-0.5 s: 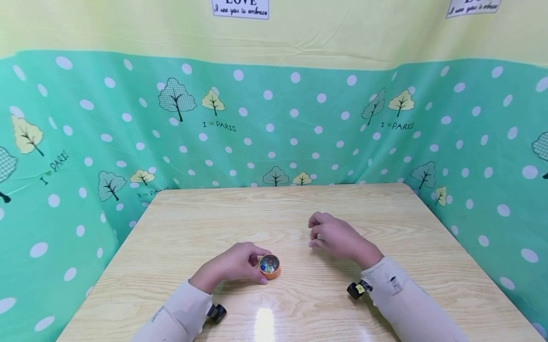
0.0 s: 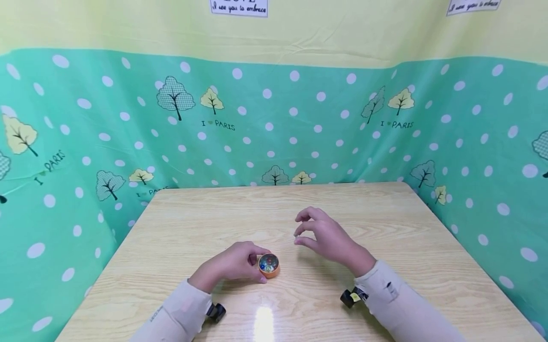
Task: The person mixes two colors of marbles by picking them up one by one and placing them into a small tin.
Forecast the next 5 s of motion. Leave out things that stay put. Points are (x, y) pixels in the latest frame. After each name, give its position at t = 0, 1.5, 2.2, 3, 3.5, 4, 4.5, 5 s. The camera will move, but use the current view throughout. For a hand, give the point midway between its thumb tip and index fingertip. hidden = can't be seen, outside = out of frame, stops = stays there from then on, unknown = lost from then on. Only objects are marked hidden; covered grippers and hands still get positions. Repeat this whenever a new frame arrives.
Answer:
small clear glass marble: (296, 237) (293, 239) (292, 240) (288, 243) (280, 253) (276, 257) stops
right hand: (293, 243) (288, 243) (288, 244) (283, 248) (276, 258) (273, 261) stops

